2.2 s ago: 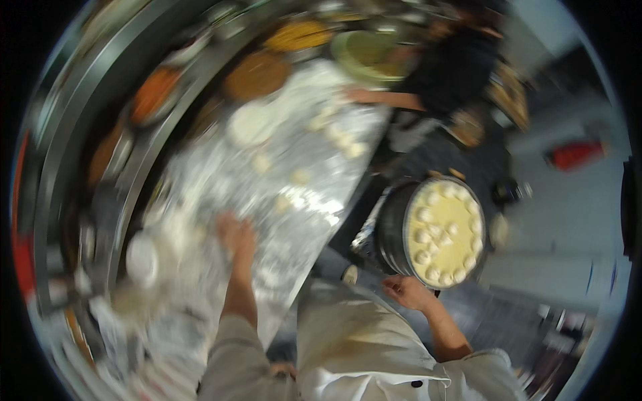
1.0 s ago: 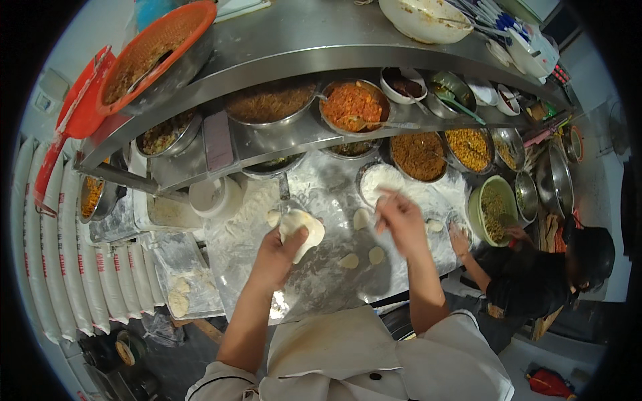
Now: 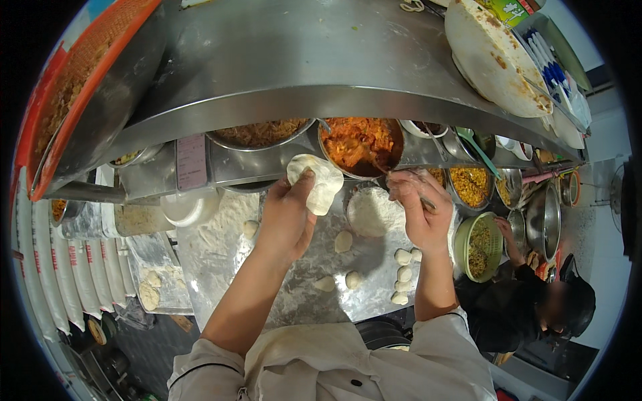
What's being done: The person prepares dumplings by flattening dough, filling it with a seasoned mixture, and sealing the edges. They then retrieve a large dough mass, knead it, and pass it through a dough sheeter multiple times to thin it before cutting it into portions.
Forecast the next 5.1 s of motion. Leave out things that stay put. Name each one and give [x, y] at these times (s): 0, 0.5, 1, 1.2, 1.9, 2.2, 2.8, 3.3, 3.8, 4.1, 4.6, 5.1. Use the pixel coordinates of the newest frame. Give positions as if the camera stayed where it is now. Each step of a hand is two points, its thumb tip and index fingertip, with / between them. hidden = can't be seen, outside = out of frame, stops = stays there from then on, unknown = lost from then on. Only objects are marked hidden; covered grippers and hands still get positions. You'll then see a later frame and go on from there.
dumpling wrapper / filled dumpling: [316, 182] [316, 182] [323, 182] [323, 180] [319, 183] [322, 179] [313, 210] [291, 305] [272, 352] [269, 370] [254, 359] [252, 367]
metal filling spoon: [379, 168] [365, 161] [377, 174] [368, 164] [372, 169] [364, 167] [390, 177] stops
left hand: [307, 173]/[316, 167] [304, 168]/[319, 164] [312, 170]/[321, 162] [314, 169]/[321, 161] [305, 171]/[321, 163] [312, 168]/[323, 159] [305, 211]/[316, 190] [288, 311]/[298, 287] [273, 350]/[287, 335] [274, 365]/[287, 357] [258, 365]/[267, 343] [252, 363]/[263, 347]
right hand: [401, 185]/[394, 176] [412, 181]/[394, 175] [394, 189]/[389, 181] [410, 171]/[396, 171] [385, 191]/[382, 179] [405, 180]/[389, 178] [384, 200]/[379, 200] [320, 299]/[320, 294] [292, 356]/[292, 349] [288, 374]/[289, 368] [282, 374]/[281, 368] [268, 376]/[266, 371]

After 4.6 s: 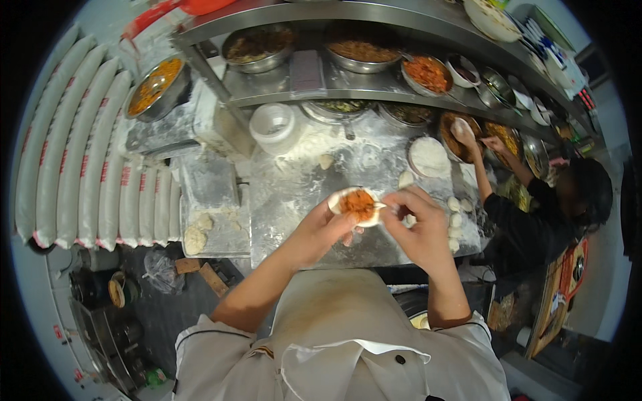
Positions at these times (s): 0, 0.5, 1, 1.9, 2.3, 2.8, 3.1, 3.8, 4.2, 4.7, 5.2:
dumpling wrapper / filled dumpling: [355, 207] [349, 221] [350, 229] [348, 230] [341, 221] [333, 225] [327, 228] [322, 241] [335, 262] [380, 321] [405, 386]
left hand: [357, 216]/[364, 201] [349, 217]/[359, 207] [351, 218]/[366, 211] [353, 197]/[363, 219] [336, 187]/[358, 201] [337, 193]/[355, 210] [327, 195]/[349, 217] [327, 204]/[344, 224] [348, 228]/[362, 251] [376, 346]/[401, 317] [420, 374]/[415, 384]
right hand: [386, 214]/[387, 203] [369, 222]/[370, 212] [368, 224]/[370, 214] [364, 228]/[366, 220] [358, 229]/[354, 220] [351, 231]/[350, 218] [346, 234]/[346, 219] [339, 246]/[334, 230] [348, 275]/[348, 263] [392, 353]/[381, 350] outside/[420, 400]

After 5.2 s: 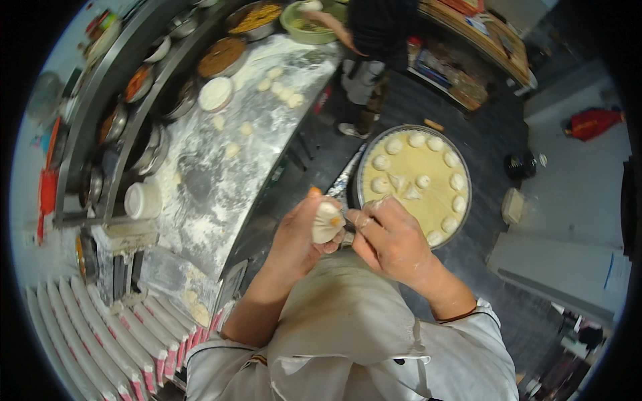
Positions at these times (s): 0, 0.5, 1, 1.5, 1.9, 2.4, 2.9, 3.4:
dumpling wrapper / filled dumpling: [326, 222] [427, 222] [428, 193] hidden hidden hidden hidden hidden
steel bowl of yellow-orange filling: [86, 258] [86, 258] [86, 258] [86, 258] [86, 258] [62, 287] hidden hidden
left hand: [313, 193]/[338, 207] [298, 237]/[305, 243] [256, 349]/[259, 357] [178, 321]/[187, 321] [93, 282]/[101, 283] [67, 308]/[68, 308] unknown
right hand: [358, 236]/[348, 213] [423, 225]/[426, 215] [424, 199]/[426, 189] [424, 175]/[427, 168] [222, 227]/[231, 214] [174, 262]/[183, 269] [170, 296]/[178, 300] [187, 341]/[194, 343]

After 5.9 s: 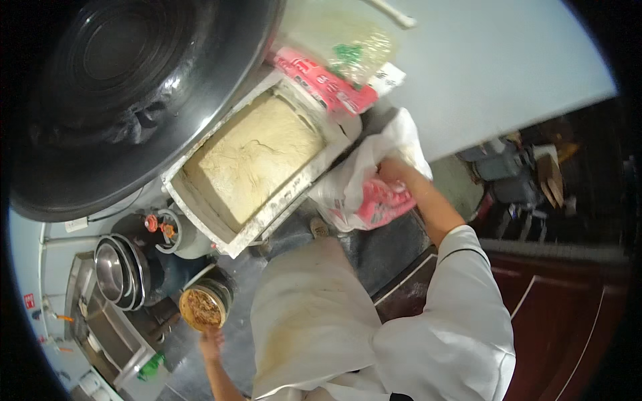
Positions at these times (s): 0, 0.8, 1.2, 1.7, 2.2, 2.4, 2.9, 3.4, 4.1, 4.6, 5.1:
large dough mass: [256, 157] [256, 157] [265, 182] [275, 191] [282, 184] [277, 179] [335, 136] [287, 146] [288, 148] [272, 169] [231, 176]
left hand: [205, 334]/[213, 336] [261, 273]/[265, 271] [239, 179]/[237, 186] [245, 176]/[255, 189] [238, 175]/[256, 185] [230, 169]/[249, 177] [286, 114]/[305, 119] [229, 117]/[217, 110] [239, 151]/[251, 134] [311, 144]/[309, 143] [147, 225]/[137, 192]
right hand: [381, 178]/[380, 178] [340, 164]/[330, 147] [254, 162]/[256, 156] [255, 163]/[259, 172] [272, 158]/[273, 167] [267, 165]/[268, 174] [342, 134]/[343, 139] [292, 168]/[290, 169] [335, 80]/[328, 81] [264, 147]/[270, 133] [218, 252]/[219, 235]

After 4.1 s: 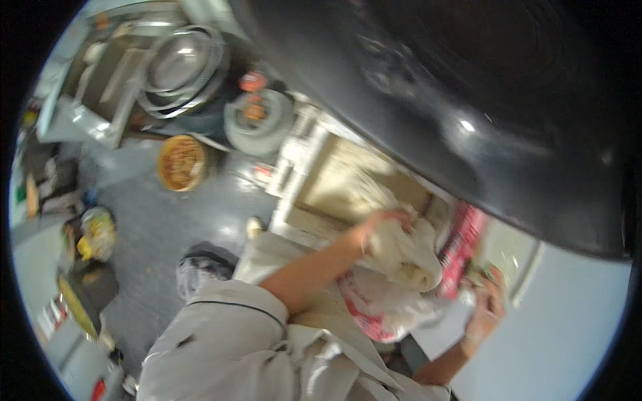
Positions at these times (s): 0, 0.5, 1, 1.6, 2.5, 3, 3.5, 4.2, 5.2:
large dough mass: [403, 253] [370, 223] [363, 301] [80, 278] [93, 363] outside outside outside outside
left hand: [395, 218]/[413, 219] [413, 276]/[410, 265] [371, 374]/[395, 325] [71, 276]/[76, 258] [97, 374]/[104, 369] outside outside outside outside
right hand: [471, 290]/[469, 281] [391, 202]/[405, 199] [286, 237]/[299, 221] [66, 275]/[74, 273] [85, 360]/[93, 364] outside outside outside outside

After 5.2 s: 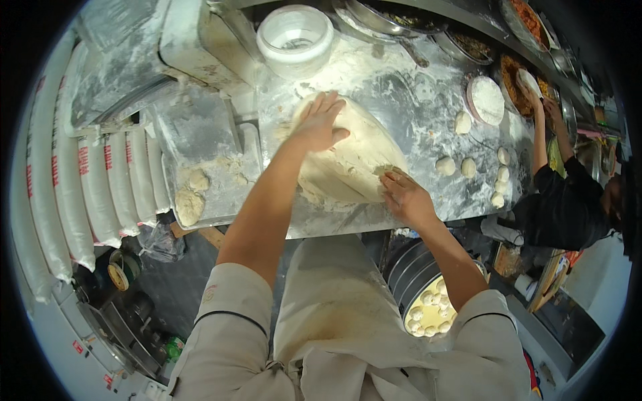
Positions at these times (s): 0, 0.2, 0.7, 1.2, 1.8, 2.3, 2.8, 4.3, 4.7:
large dough mass: [346, 150] [350, 153] [344, 159] [339, 167] stops
white plastic jar: [296, 42] [296, 42] [296, 42] [296, 42] [342, 77] [340, 80] [321, 58] [318, 53] [318, 53]
left hand: [355, 120]/[347, 99] [362, 134]/[350, 107] [360, 121]/[354, 93] [299, 105]/[292, 100] [337, 98]/[297, 50] [311, 76]/[305, 78] [313, 76]/[288, 64] unknown
right hand: [389, 192]/[385, 177] [334, 197]/[333, 177] [358, 208]/[355, 190] [316, 73]/[309, 55] [332, 78]/[329, 65] [340, 73]/[329, 70] [330, 49]/[332, 46] [406, 234]/[410, 214] [413, 220]/[423, 198]

